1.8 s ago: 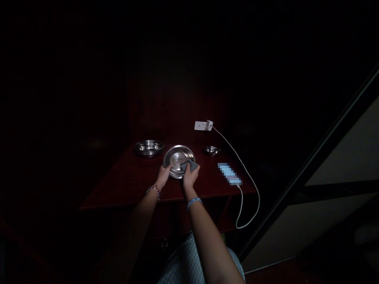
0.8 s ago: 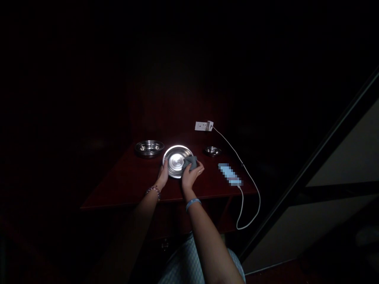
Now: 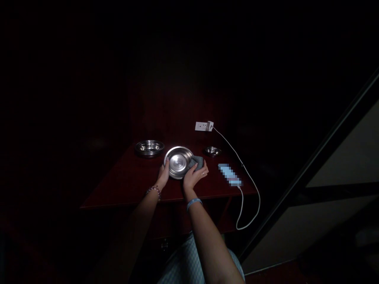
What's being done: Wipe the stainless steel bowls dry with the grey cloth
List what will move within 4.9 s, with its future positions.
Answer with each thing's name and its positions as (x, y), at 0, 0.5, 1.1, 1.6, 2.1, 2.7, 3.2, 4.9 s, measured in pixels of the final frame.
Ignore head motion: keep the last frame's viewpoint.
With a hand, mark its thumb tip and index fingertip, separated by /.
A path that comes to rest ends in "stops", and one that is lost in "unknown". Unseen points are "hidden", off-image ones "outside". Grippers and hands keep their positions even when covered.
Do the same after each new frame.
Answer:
grey cloth: (195, 163) (187, 161) (182, 164) (178, 163) (173, 167) (175, 170) (181, 164) (169, 171)
right hand: (197, 164)/(202, 159) (186, 164)/(186, 157) (185, 163)/(186, 158) (180, 164)/(179, 157) (173, 170)/(170, 167) (179, 168)/(180, 164) (185, 167)/(186, 158) (173, 171)/(169, 170)

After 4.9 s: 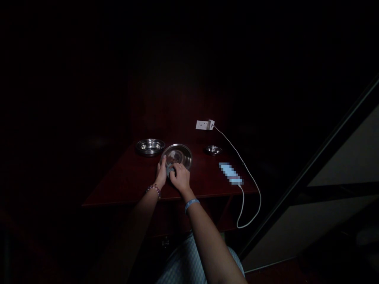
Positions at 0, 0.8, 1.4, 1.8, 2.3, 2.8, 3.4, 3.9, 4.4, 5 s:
stainless steel bowl: (176, 159) (169, 154) (172, 154) (171, 153) (177, 152) (188, 155) (181, 159) (177, 162) (176, 164) (176, 166)
grey cloth: (170, 170) (167, 168) (168, 167) (168, 167) (170, 167) (190, 162) (193, 164) (192, 164) (191, 164) (196, 163)
left hand: (164, 156)/(168, 156) (157, 156)/(158, 153) (159, 156)/(161, 153) (160, 156)/(165, 153) (157, 155)/(166, 150) (157, 155)/(166, 153) (158, 155)/(166, 154) (163, 157)/(166, 156) (161, 157)/(166, 158) (161, 156)/(166, 160)
right hand: (173, 170)/(170, 169) (170, 171)/(165, 164) (173, 171)/(167, 161) (174, 170)/(166, 162) (176, 169)/(171, 159) (188, 161)/(189, 157) (194, 160)/(190, 159) (190, 160)/(185, 159) (190, 160)/(185, 160) (199, 163)/(198, 160)

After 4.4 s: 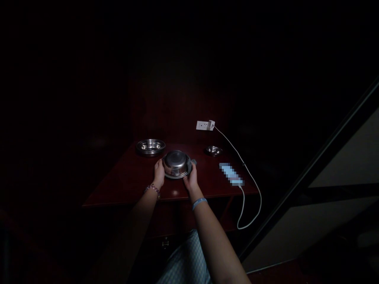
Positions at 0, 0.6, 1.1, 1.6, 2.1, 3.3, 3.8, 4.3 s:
grey cloth: (192, 165) (196, 164) (194, 159) (187, 162) (187, 162) (171, 158) (169, 161) (175, 159)
right hand: (191, 160)/(186, 160) (200, 164)/(198, 161) (192, 160)/(195, 155) (189, 161)/(189, 154) (195, 161)/(188, 154) (164, 164)/(163, 155) (165, 161)/(164, 157) (174, 157)/(173, 153)

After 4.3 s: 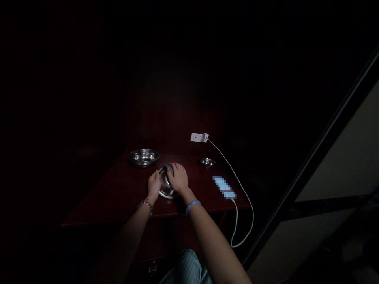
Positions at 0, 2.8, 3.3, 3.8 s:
grey cloth: (169, 170) (173, 171) (176, 175) (175, 174)
right hand: (168, 169)/(167, 164) (173, 171)/(173, 164) (160, 180)/(159, 169) (162, 170)/(159, 166)

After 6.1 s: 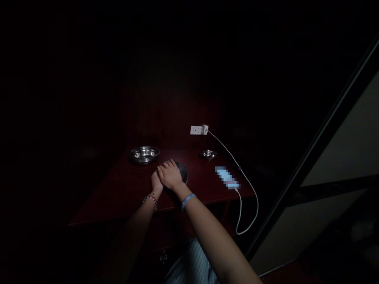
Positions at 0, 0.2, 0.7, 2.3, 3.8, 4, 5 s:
stainless steel bowl: (174, 176) (174, 176) (174, 177) (175, 176) (173, 173) (173, 173) (180, 166)
grey cloth: (179, 170) (181, 171) (178, 170) (178, 170) (186, 180) (184, 181) hidden
right hand: (158, 169)/(158, 168) (160, 165)/(161, 166) (172, 160)/(171, 160) (165, 179)/(162, 170) (190, 163)/(183, 172) (189, 162)/(184, 174) unknown

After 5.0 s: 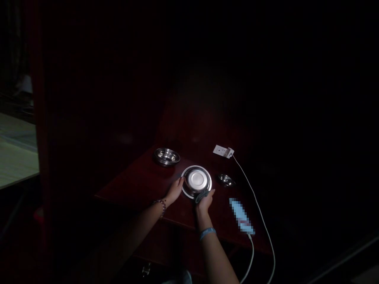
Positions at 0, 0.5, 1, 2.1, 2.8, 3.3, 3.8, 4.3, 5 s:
stainless steel bowl: (197, 182) (196, 169) (191, 167) (188, 163) (189, 169) (193, 165) (191, 162) (189, 164) (189, 169)
grey cloth: hidden (199, 181) (199, 178) (197, 171) (202, 173) (204, 174) (199, 170) (199, 172) (201, 173)
left hand: (185, 177)/(187, 181) (186, 161)/(185, 162) (179, 160)/(180, 158) (176, 160)/(179, 156) (179, 159)/(182, 159) (179, 159)/(185, 159) (179, 160)/(185, 160) (177, 159)/(181, 157) (179, 158)/(181, 158)

